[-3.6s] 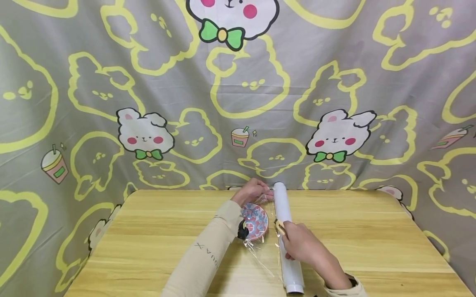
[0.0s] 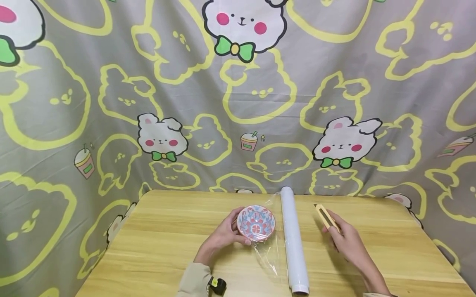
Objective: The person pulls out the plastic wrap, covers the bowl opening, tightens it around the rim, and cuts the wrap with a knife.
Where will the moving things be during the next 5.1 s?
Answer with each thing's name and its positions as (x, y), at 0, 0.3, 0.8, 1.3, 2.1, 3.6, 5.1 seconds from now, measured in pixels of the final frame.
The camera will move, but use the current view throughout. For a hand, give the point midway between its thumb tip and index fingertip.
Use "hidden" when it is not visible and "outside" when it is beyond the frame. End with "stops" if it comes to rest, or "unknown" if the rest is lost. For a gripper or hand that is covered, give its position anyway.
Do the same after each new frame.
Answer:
yellow utility knife: (329, 223) (333, 228) (339, 233) (340, 232) (343, 233) (345, 237) (345, 237)
right hand: (330, 218) (335, 221) (341, 223) (340, 226) (348, 228) (268, 257) (266, 255)

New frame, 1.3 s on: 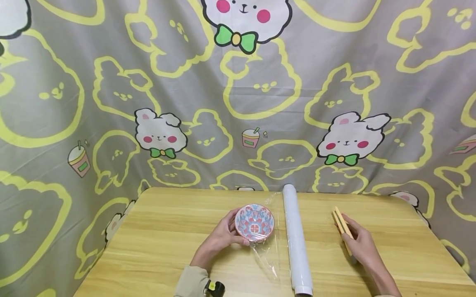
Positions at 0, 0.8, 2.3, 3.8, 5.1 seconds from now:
right hand: (345, 226) (353, 228) (270, 258) (268, 256) (275, 236)

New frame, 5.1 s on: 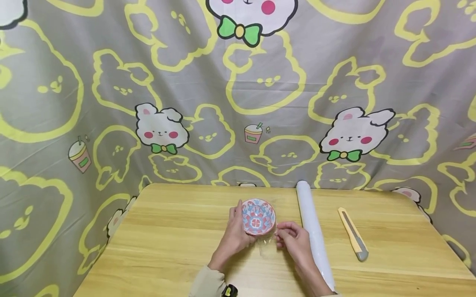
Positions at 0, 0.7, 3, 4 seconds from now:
clear plastic wrap sheet: (266, 229) (265, 229) (271, 219) (266, 219)
right hand: (278, 232) (272, 234) (291, 222) (279, 229)

